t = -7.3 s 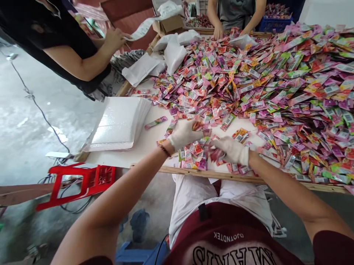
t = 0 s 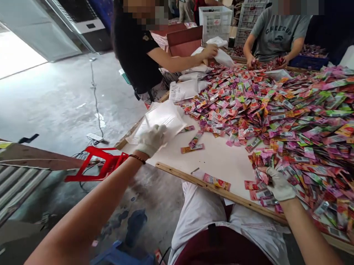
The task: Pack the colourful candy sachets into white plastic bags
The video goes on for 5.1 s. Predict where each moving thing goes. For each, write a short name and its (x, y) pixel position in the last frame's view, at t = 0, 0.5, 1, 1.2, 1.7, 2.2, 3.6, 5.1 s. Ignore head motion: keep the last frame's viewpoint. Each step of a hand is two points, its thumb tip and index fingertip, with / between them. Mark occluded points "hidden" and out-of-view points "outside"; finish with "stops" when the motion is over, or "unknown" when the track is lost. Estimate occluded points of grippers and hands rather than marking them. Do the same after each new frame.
white padded plastic bag: (159, 124) (211, 151) (210, 142) (214, 139) (213, 141) (210, 140) (251, 137) (245, 180)
bunch of colourful candy sachets: (264, 175) (234, 169) (235, 165) (236, 163) (236, 159) (238, 154) (263, 114) hidden
left hand: (166, 138)/(167, 134) (228, 159)/(232, 160) (230, 158)/(232, 157) (230, 157)/(232, 159) (233, 158)/(233, 157) (236, 160)/(237, 155) (240, 117)/(239, 119) (233, 216)/(228, 227)
right hand: (259, 175)/(261, 173) (238, 174)/(239, 159) unknown

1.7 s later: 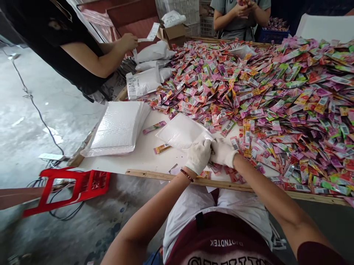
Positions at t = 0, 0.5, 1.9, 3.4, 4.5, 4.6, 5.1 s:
white padded plastic bag: (184, 135) (179, 134) (216, 124) (221, 167) stops
bunch of colourful candy sachets: (212, 147) (213, 143) (223, 98) hidden hidden hidden hidden
left hand: (208, 148)/(208, 146) (210, 149)/(211, 144) (200, 105)/(198, 108) (211, 205)/(209, 216) (198, 194)/(197, 200) (196, 195)/(193, 204) (198, 199)/(208, 196)
right hand: (210, 157)/(208, 143) (208, 146)/(209, 140) (228, 93)/(244, 98) (218, 200)/(217, 192) (212, 217)/(213, 221) (238, 214)/(236, 217) (244, 198)/(233, 194)

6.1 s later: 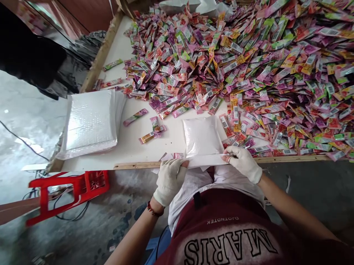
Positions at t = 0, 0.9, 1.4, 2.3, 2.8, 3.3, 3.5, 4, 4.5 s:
white padded plastic bag: (203, 141) (203, 143) (206, 141) (133, 31) stops
left hand: (186, 163)/(185, 169) (185, 165)/(183, 174) (207, 153)/(190, 133) (232, 127)/(228, 113) (203, 144)/(199, 131) (186, 122)/(192, 118) (185, 118)/(188, 116) (190, 115)/(188, 115) (205, 117)/(205, 114)
right hand: (224, 158)/(225, 158) (226, 153)/(222, 148) (217, 152)/(219, 133) (260, 109)/(268, 102) (248, 130)/(242, 121) (227, 125)/(218, 121) (228, 119)/(221, 115) (216, 130)/(210, 127) (234, 108)/(233, 107)

